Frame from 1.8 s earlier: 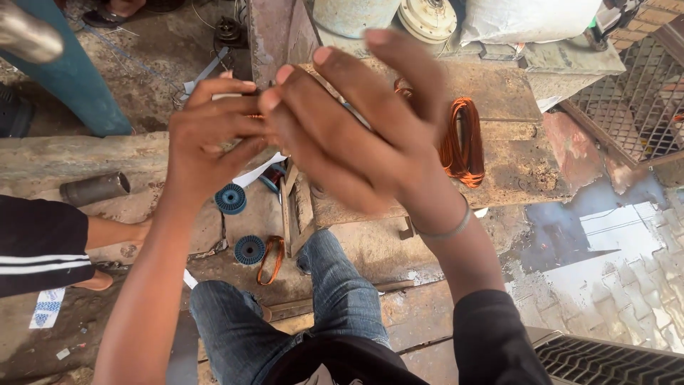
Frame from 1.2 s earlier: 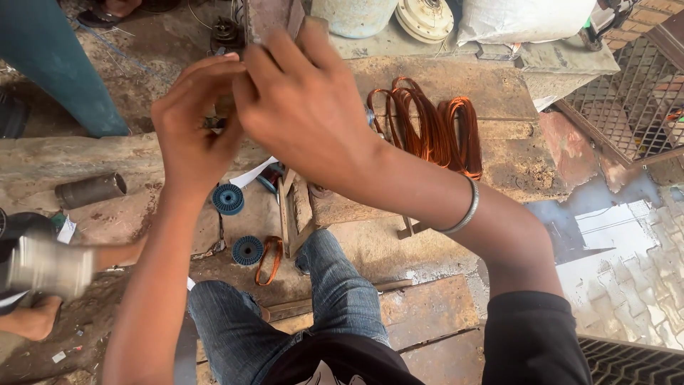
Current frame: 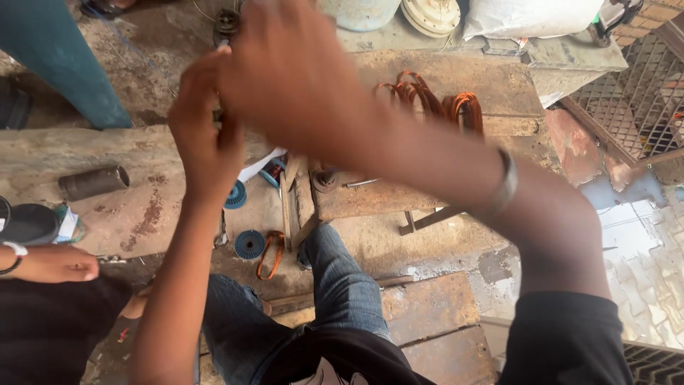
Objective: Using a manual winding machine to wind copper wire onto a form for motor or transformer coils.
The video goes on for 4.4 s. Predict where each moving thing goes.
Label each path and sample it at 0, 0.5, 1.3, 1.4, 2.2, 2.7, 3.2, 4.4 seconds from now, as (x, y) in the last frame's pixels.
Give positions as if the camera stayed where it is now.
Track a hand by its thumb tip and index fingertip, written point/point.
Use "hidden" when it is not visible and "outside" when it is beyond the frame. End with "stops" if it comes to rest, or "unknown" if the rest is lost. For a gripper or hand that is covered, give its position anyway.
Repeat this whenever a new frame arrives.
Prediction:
wooden winding form with two cylindrical spools: hidden (299, 121) (299, 121) (299, 121) (298, 107) (291, 94) stops
oval copper wire coil: hidden (263, 122) (263, 122) (263, 122) (259, 118) (241, 106) (225, 118) (282, 237)
left hand: (248, 79)/(247, 74) (332, 210)/(319, 197) (309, 255)/(320, 250) (255, 194)/(265, 187) (287, 74)/(274, 85) (264, 27)/(250, 60) (183, 17)/(196, 25) (279, 210)/(282, 200)
right hand: (262, 75)/(275, 74) (463, 285)/(439, 291) (378, 198)/(381, 169) (354, 141)/(363, 143) (273, 159)/(267, 166) (257, 137)/(238, 131) (235, 143)/(229, 139) (314, 204)/(301, 195)

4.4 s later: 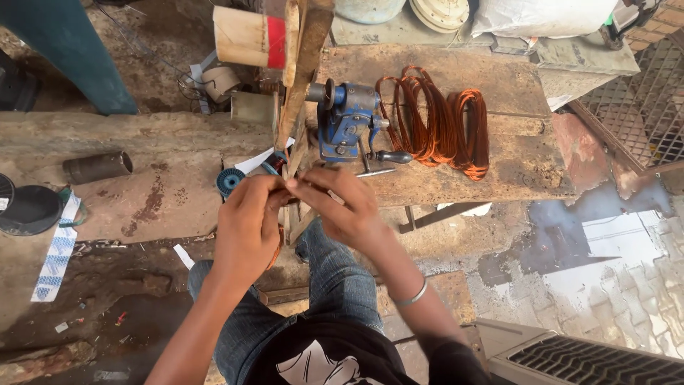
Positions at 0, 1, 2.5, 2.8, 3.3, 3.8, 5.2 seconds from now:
oval copper wire coil: (278, 219) (286, 210) (280, 213) (286, 212) (463, 129) (440, 119) (437, 118)
left hand: (277, 194)/(280, 184) (270, 194)/(287, 181) (220, 184)/(220, 154) (198, 164)/(215, 161) (80, 174)/(102, 175) (202, 176)/(209, 172) (267, 152)/(263, 128)
right hand: (311, 189)/(298, 179) (307, 175)/(305, 172) (322, 225)/(322, 233) (369, 222)/(357, 230) (457, 210)/(461, 213) (429, 166)/(437, 160) (412, 121)/(419, 122)

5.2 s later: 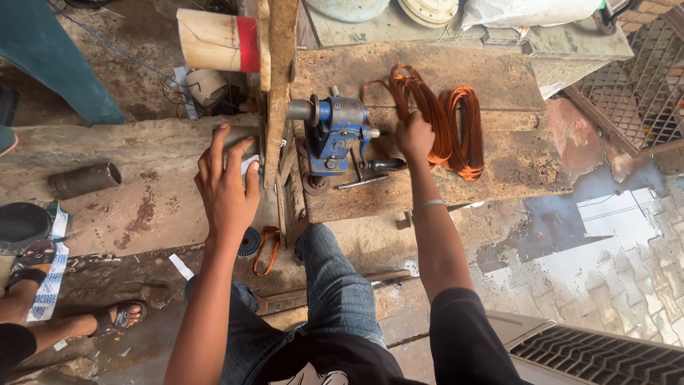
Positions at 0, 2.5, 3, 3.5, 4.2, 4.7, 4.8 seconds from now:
loose bundle of copper wire coils: (411, 109) (394, 125) stops
right hand: (404, 121)/(411, 122) (361, 168)/(371, 163) (362, 169)/(371, 165) stops

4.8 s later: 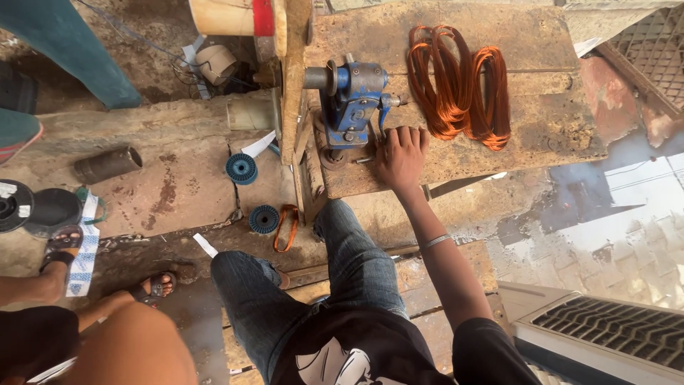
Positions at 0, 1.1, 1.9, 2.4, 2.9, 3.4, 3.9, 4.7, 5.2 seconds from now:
wooden winding form with two cylindrical spools: (289, 73) (285, 88) (287, 62) (289, 71) (291, 85) (296, 96) (289, 72) (293, 90) (282, 84)
blue crank with black handle: (384, 134) (389, 122) (408, 99) (403, 68) (391, 66) (388, 74) (387, 79) (386, 92) (386, 96)
thin copper wire strands: hidden (260, 144) hidden hidden (258, 101) (262, 101) (254, 58) (254, 89) (248, 77)
left hand: (96, 263)/(101, 250) (274, 213)/(286, 238) (278, 219)/(289, 243) (276, 223)/(285, 251) (273, 206)/(282, 236) (272, 200)/(287, 225) (262, 208)/(278, 237) (266, 219)/(284, 242) (254, 212)/(273, 239)
right hand: (384, 144)/(393, 138) (393, 134)/(392, 112) (423, 49)/(425, 70) outside/(427, 27) (393, 35)/(391, 22) (385, 47)/(380, 36) (381, 51)/(384, 42) (388, 82)/(375, 56) (382, 84)/(378, 60)

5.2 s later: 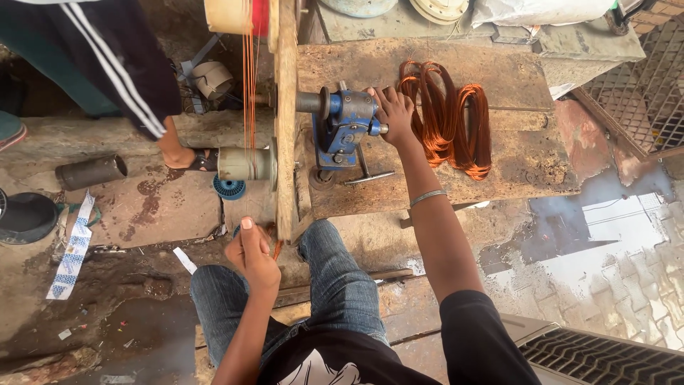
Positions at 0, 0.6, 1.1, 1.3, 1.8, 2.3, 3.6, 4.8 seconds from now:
wooden winding form with two cylindrical spools: (280, 103) (285, 118) (282, 96) (281, 99) (289, 97) (287, 92) (282, 105) (293, 109)
blue crank with black handle: (379, 121) (378, 125) (379, 124) (379, 126) (379, 127) (377, 131) (393, 150) (392, 99)
thin copper wire strands: (249, 94) (251, 117) (246, 85) (249, 91) (253, 95) (254, 80) (254, 98) (257, 104)
right hand: (376, 110)/(373, 87) (377, 116)/(376, 92) (373, 125)/(371, 106) (373, 119)/(372, 115) (376, 115)/(372, 121) (377, 141)/(377, 139) (411, 143)/(410, 171) (429, 35)/(422, 70)

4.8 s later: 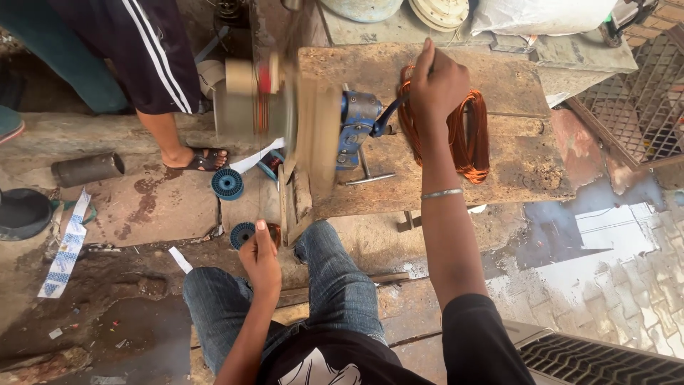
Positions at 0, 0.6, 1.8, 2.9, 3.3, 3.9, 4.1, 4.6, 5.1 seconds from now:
wooden winding form with two cylindrical spools: (296, 112) (284, 102) (284, 107) (285, 105) (287, 107) (293, 94) (287, 98) (287, 109) (292, 110)
blue crank with black handle: (393, 106) (385, 101) (380, 135) (382, 160) (394, 157) (404, 118) (398, 107) (384, 100) (382, 124)
thin copper wire strands: (261, 107) (254, 89) (258, 98) (258, 96) (263, 102) (264, 82) (263, 85) (260, 99) (262, 103)
right hand: (431, 45)/(424, 78) (395, 59)/(398, 67) (378, 139)/(376, 138) (392, 161)/(390, 182) (421, 145)/(414, 171) (453, 76)/(439, 107) (447, 55)/(431, 88) (395, 72)/(398, 63) (381, 119)/(383, 97)

